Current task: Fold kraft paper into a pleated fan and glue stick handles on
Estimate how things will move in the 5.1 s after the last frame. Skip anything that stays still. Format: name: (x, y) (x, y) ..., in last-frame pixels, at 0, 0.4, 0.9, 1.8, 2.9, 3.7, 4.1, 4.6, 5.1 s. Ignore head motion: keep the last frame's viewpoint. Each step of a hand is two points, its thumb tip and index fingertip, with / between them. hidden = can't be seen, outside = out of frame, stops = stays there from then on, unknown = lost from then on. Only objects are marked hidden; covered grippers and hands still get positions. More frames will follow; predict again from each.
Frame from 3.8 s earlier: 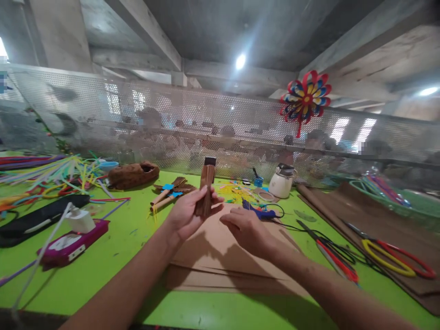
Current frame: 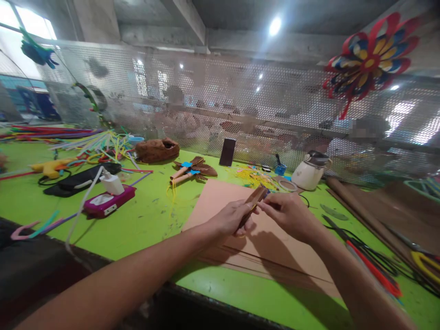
pleated brown kraft paper strip: (252, 204) (254, 207) (255, 210) (259, 211) (240, 195) (250, 204) (250, 205) (251, 206) (252, 208)
yellow string: (245, 227) (248, 221) (259, 208) (265, 207) (239, 222) (246, 227) (243, 234) (245, 230) (243, 235)
left hand: (256, 204)/(261, 216) (257, 209)/(255, 223) (259, 212)/(262, 223) (259, 213)/(260, 226) (242, 193)/(249, 201) (257, 211)/(261, 220) (255, 217)/(256, 227) (256, 212)/(256, 225) (257, 212)/(249, 229)
right hand: (261, 204)/(264, 216) (261, 204)/(261, 213) (267, 201)/(276, 213) (273, 194)/(278, 203) (273, 192)/(268, 187) (257, 200)/(252, 191) (260, 201)/(252, 191) (263, 197)/(255, 194) (267, 201)/(261, 200)

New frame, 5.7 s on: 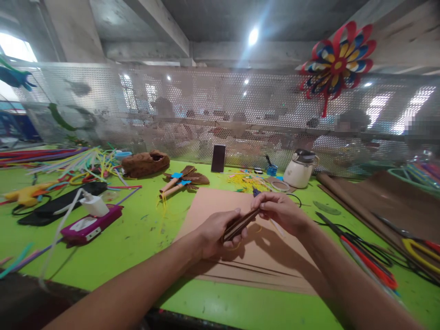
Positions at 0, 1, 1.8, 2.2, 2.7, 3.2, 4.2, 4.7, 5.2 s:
pleated brown kraft paper strip: (241, 225) (246, 220) (236, 208) (228, 199) (191, 183) (222, 199) (243, 216) stops
yellow string: (238, 248) (240, 250) (232, 246) (226, 236) (192, 248) (200, 273) (204, 282) (205, 279) (205, 276)
left hand: (242, 212)/(249, 225) (246, 218)/(252, 229) (238, 203)/(244, 211) (229, 196)/(237, 198) (193, 178)/(196, 176) (224, 196)/(229, 198) (250, 214)/(248, 226) (248, 218)/(250, 227) (252, 223)/(255, 229)
right hand: (259, 208)/(257, 209) (268, 208)/(258, 201) (248, 204)/(248, 214) (235, 224)/(230, 229) outside (246, 206)/(244, 199) (247, 207)/(248, 194) stops

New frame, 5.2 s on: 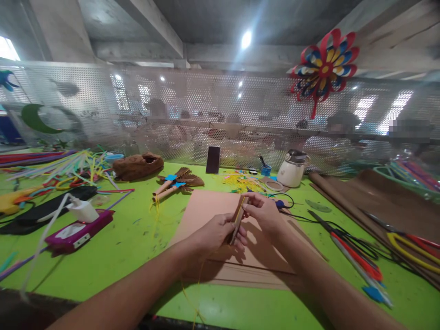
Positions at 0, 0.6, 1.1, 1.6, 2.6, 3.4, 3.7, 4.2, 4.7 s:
pleated brown kraft paper strip: (238, 219) (227, 210) (225, 210) (225, 211) (229, 212) stops
blue hot glue gun: (278, 204) (259, 203) (264, 201) (267, 197) stops
left hand: (246, 224)/(248, 229) (231, 219)/(238, 216) (227, 218)/(233, 215) (229, 217)/(233, 217) (232, 217)/(238, 219) stops
right hand: (243, 206)/(241, 197) (270, 201)/(265, 200) (268, 206)/(266, 202) (265, 208)/(262, 208) (265, 208)/(268, 219) (265, 208)/(271, 221) (267, 205)/(266, 213) (268, 202)/(264, 205) (266, 205)/(267, 216)

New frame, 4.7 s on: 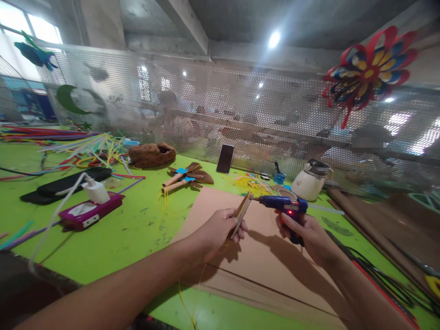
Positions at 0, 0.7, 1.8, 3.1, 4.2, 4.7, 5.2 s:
yellow string: (200, 278) (200, 278) (200, 275) (202, 275) (221, 272) (226, 269) (230, 267)
right hand: (283, 217)/(281, 228) (284, 216)/(279, 224) (281, 219)/(275, 222) (283, 218)/(275, 221) (284, 219)/(279, 223) (288, 215)/(281, 217) (287, 216)/(279, 216)

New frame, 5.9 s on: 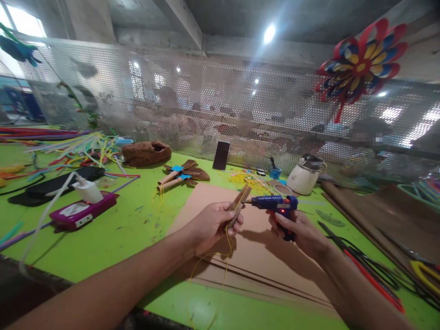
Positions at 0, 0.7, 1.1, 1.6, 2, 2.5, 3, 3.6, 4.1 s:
pleated brown kraft paper strip: (238, 208) (236, 207) (234, 209) (229, 208) (236, 209) (243, 212) (242, 218) stops
blue hot glue gun: (277, 204) (283, 202) (289, 192) (254, 206) (252, 199) stops
left hand: (242, 214)/(244, 214) (241, 213)/(245, 213) (236, 218)/(238, 219) (228, 218)/(234, 218) (236, 221)/(243, 217) (241, 224)/(253, 217) (246, 213)/(243, 228) (248, 221)/(243, 230) (247, 220)/(242, 230)
right hand: (276, 215)/(270, 219) (283, 213)/(274, 214) (281, 198)/(279, 201) (264, 214)/(260, 204) (253, 207)/(253, 205) (245, 206)/(247, 209) (249, 208)/(248, 214) (255, 205)/(248, 218) (244, 215)/(246, 221)

